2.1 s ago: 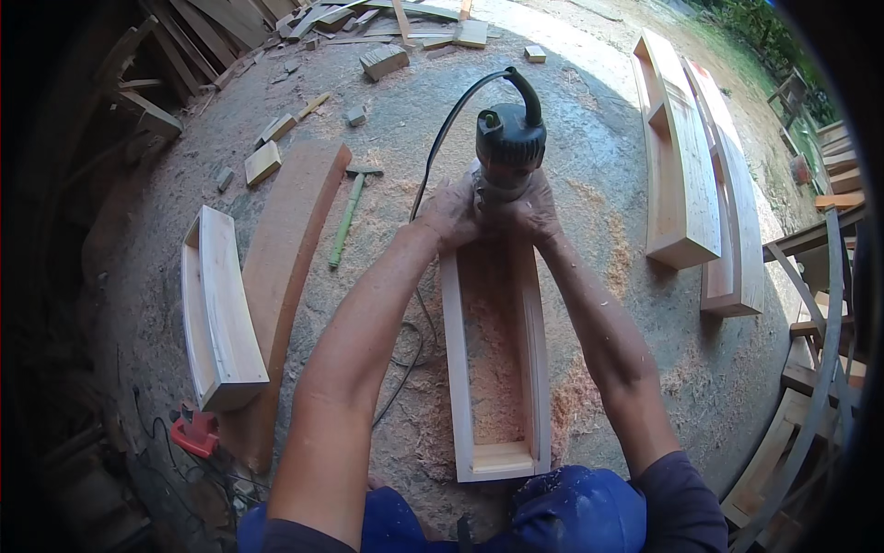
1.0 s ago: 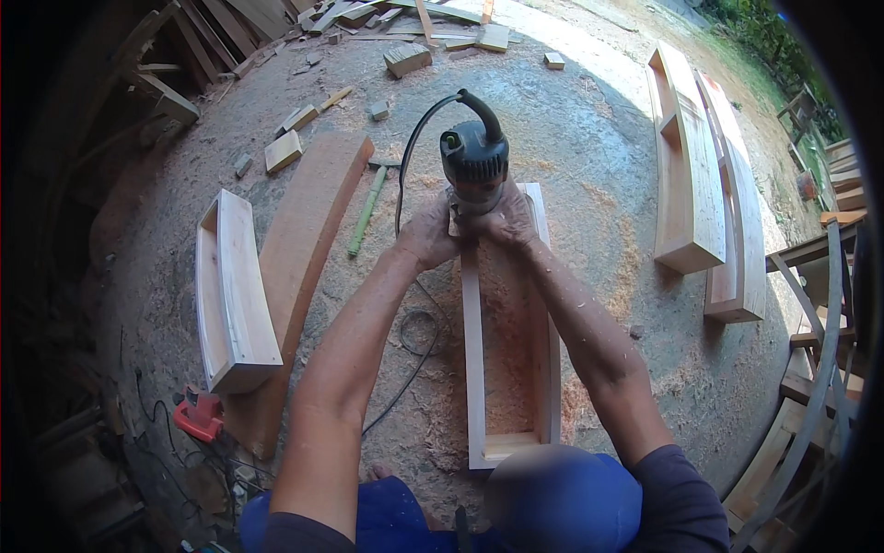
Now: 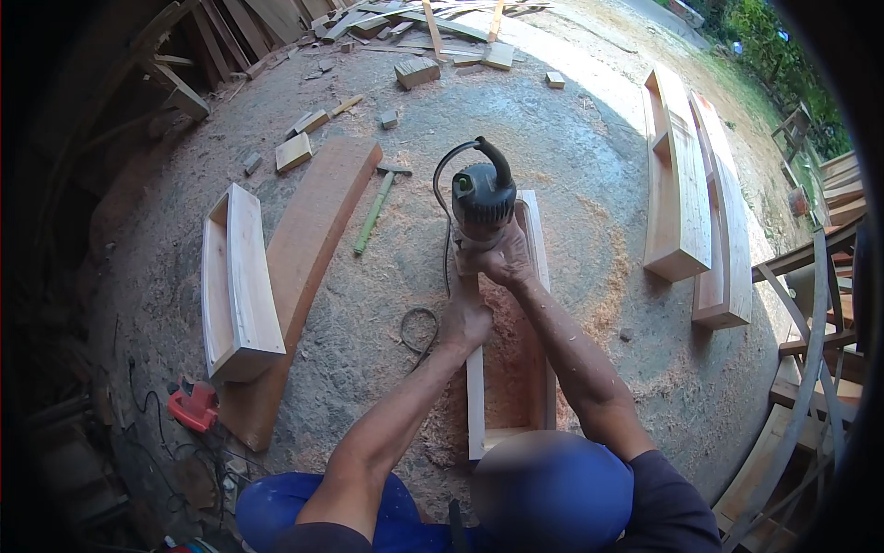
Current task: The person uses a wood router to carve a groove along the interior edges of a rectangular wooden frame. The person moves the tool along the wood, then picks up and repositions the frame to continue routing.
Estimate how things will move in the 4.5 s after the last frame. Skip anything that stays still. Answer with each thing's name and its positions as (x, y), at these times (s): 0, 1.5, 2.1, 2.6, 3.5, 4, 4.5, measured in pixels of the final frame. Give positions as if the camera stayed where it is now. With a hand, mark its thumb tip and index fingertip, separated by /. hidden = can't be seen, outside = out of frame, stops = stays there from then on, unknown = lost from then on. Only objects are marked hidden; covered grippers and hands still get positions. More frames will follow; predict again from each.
black corded wood router: (483, 207) (479, 159) (496, 156) (528, 157) (537, 159) (541, 174) (548, 204)
left hand: (481, 308)/(472, 272) (487, 308)/(455, 263) (488, 304)/(460, 259) (485, 307)/(457, 261) (482, 308)/(455, 265) (484, 303)/(464, 264) (486, 328)/(456, 285)
right hand: (459, 250)/(480, 206) (456, 192)/(473, 163) (470, 197)/(498, 168) (496, 192)/(520, 167) (504, 192)/(528, 166) (507, 203)/(542, 179) (509, 236)/(538, 201)

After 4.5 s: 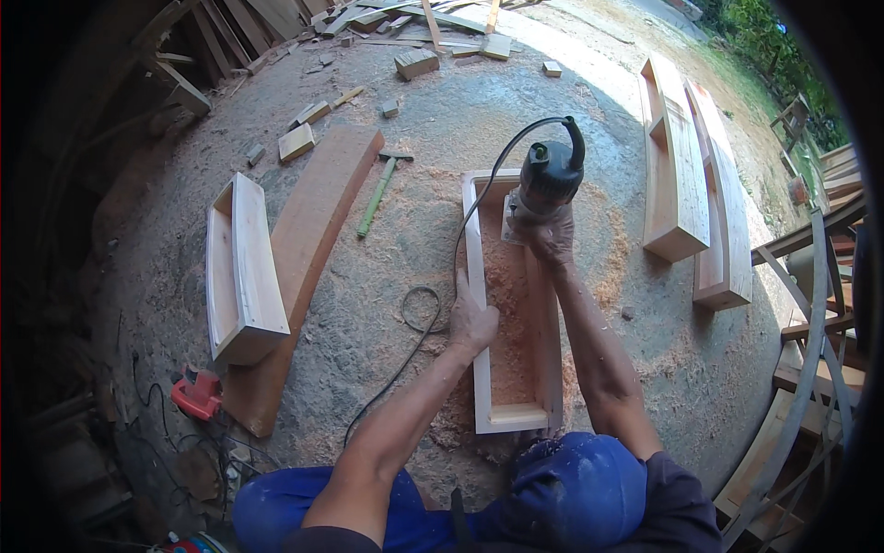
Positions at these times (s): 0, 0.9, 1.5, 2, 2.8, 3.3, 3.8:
black corded wood router: (547, 184) (491, 152) (505, 195) (505, 276) (516, 243) (509, 214) (506, 184)
rectangular wooden frame: (512, 297) (523, 269) stops
left hand: (489, 308)/(458, 266) (497, 218)/(490, 168) (503, 260)/(500, 213) (507, 327)/(509, 282) (509, 347)/(496, 298) (508, 347)/(484, 295) (506, 350)/(485, 293)
right hand: (510, 215)/(537, 182) (472, 195)/(488, 149) (481, 239)/(500, 193) (475, 314)/(493, 261) (481, 284)/(506, 237) (480, 260)/(505, 216) (477, 232)/(502, 188)

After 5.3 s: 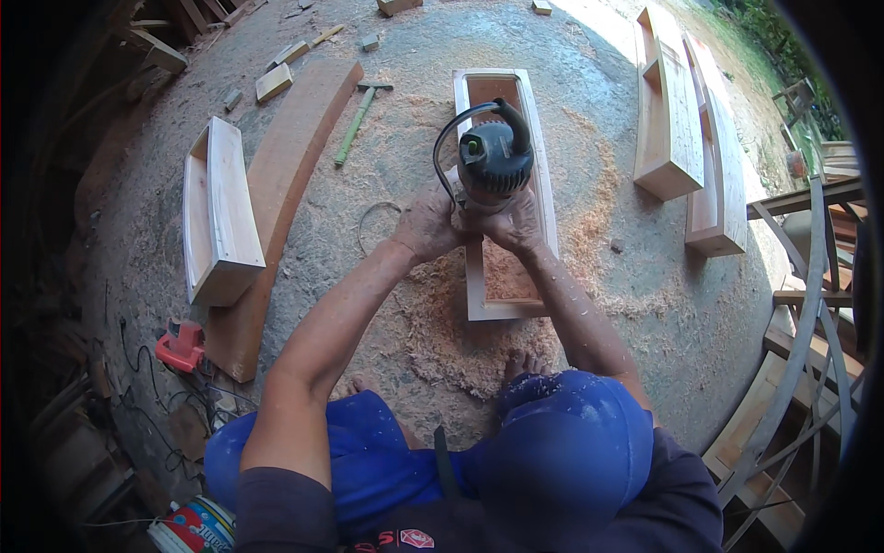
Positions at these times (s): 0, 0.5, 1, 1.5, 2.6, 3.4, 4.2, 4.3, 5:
black corded wood router: (493, 169) (501, 209) (511, 279) (514, 296) (524, 260) (513, 205) (486, 124) (485, 135) (525, 264)
left hand: (485, 232)/(488, 180) (490, 267)/(491, 219) (487, 322)/(486, 267) (471, 346)/(431, 303) (504, 317)/(494, 286) (508, 312)/(463, 274) (498, 287)/(454, 221) (490, 279)/(445, 216) (448, 195)/(464, 195)
right hand: (459, 214)/(486, 160) (462, 242)/(487, 190) (474, 309)/(485, 263) (496, 323)/(484, 283) (483, 292)/(485, 262) (471, 248)/(480, 209) (461, 175)/(481, 130) (461, 188)/(480, 140) (487, 315)/(486, 262)

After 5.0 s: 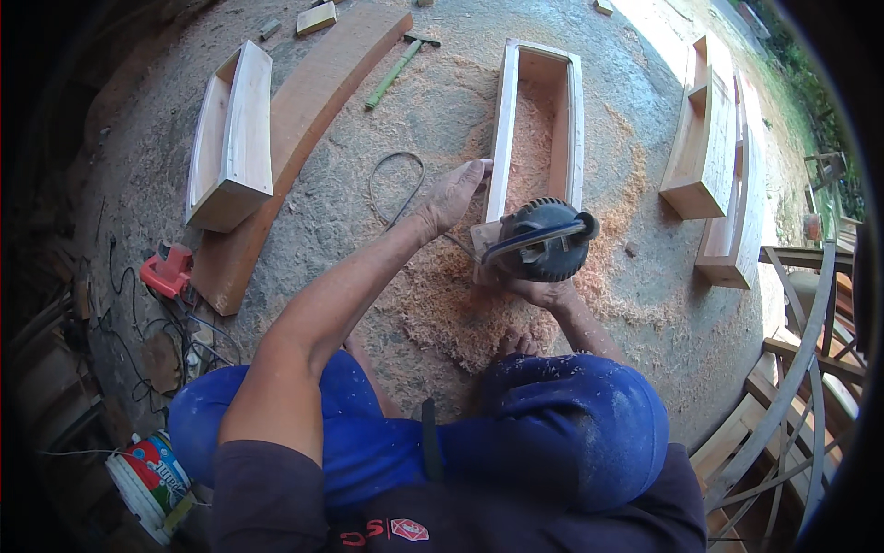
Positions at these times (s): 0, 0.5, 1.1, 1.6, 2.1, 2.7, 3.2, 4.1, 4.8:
black corded wood router: (539, 243) (534, 280) (533, 277) (527, 280) (564, 144) (679, 311) (691, 338) (674, 333) (685, 247)
rectangular wooden frame: (536, 155) (530, 150) (532, 151) (533, 149) (531, 163) (524, 156) (533, 135) (557, 116) (527, 190)
left hand: (478, 157)/(491, 162) (496, 148)/(507, 164) (508, 174)/(494, 153) (509, 169)/(495, 155) (454, 105)/(454, 115) (573, 195)/(543, 147) (479, 106)/(506, 115) (540, 115)/(503, 87) (502, 210)/(468, 165)
right hand: (491, 287)/(499, 233) (521, 268)/(498, 248) (512, 318)/(490, 247) (482, 300)/(494, 250) (507, 178)/(531, 142) (651, 265)/(697, 253) (665, 301)/(714, 298) (651, 298)/(710, 288) (618, 215)/(676, 195)

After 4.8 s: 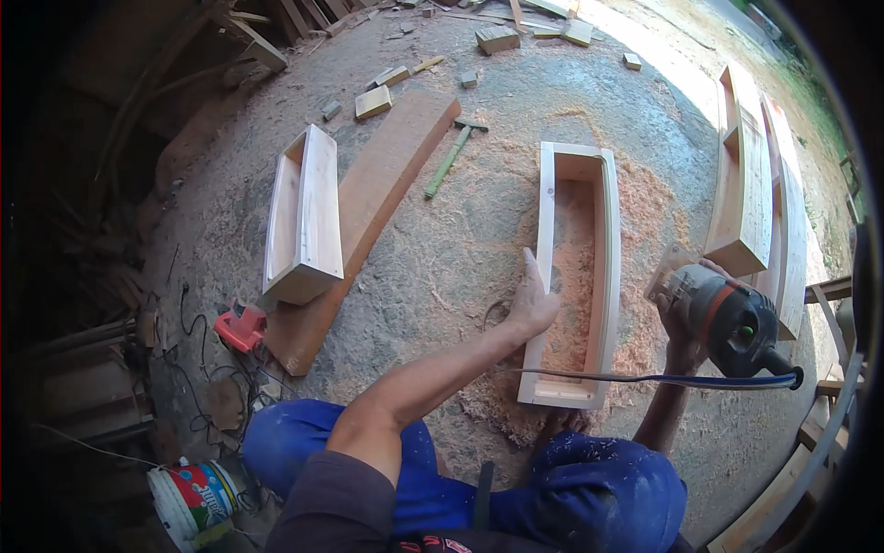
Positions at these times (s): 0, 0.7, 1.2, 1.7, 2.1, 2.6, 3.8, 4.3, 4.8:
black corded wood router: (718, 315) (658, 144) (608, 130) (593, 120) (573, 117) (546, 116) (562, 188) (567, 171) (552, 152)
left hand: (550, 294)/(518, 251) (572, 208)/(558, 137) (581, 193)/(581, 157) (573, 183)/(574, 156) (557, 184)/(559, 153) (540, 188)/(543, 155) (562, 281)/(550, 229) (560, 281)/(538, 223) (561, 282)/(544, 262)
right hand: (653, 292)/(707, 262) (606, 172)/(621, 150) (572, 165)/(590, 135) (567, 155)/(580, 127) (547, 158)/(559, 125) (530, 162)/(544, 125) (526, 219)/(550, 184) (532, 203)/(553, 173) (530, 186)/(545, 154)

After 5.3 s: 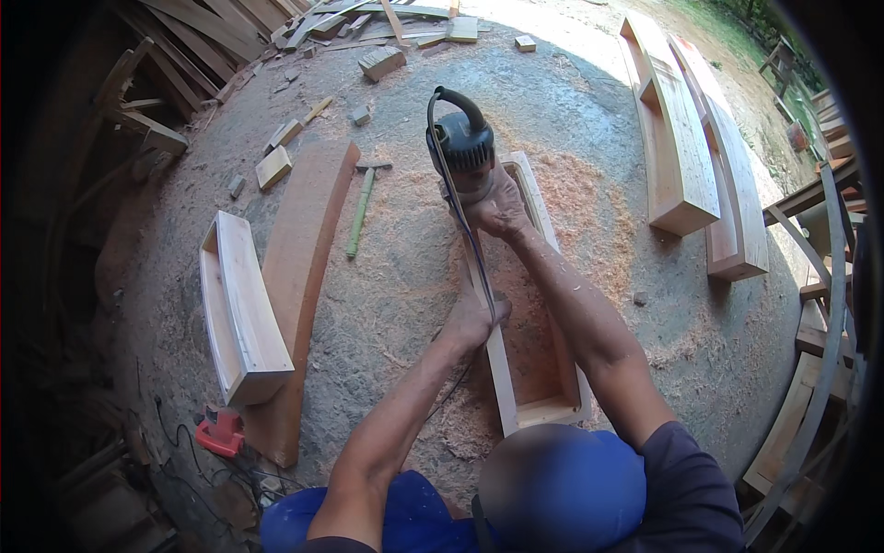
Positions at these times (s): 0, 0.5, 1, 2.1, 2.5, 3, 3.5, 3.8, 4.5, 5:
black corded wood router: (463, 155) (445, 141) (450, 131) (481, 120) (508, 117) (520, 113) (523, 115) (526, 119) (570, 183) (549, 151)
rectangular wooden frame: (522, 293) (514, 289) (520, 288) (519, 292) (522, 292) (522, 291) (523, 292) (524, 295) (522, 287) (529, 267)
left hand: (510, 306)/(492, 289) (502, 305)/(490, 290) (503, 307)/(490, 290) (503, 303)/(469, 261) (504, 304)/(466, 262) (503, 305)/(463, 263) (501, 303)/(473, 268) (504, 303)/(464, 264) (503, 309)/(459, 273) (555, 313)/(545, 304)
right hand: (450, 206)/(458, 158) (442, 190)/(454, 141) (439, 180)/(455, 133) (465, 168)/(486, 134) (482, 158)/(507, 129) (491, 154)/(516, 129) (495, 153)/(517, 130) (496, 161)/(523, 133) (522, 213)/(544, 183) (516, 195)/(536, 150)

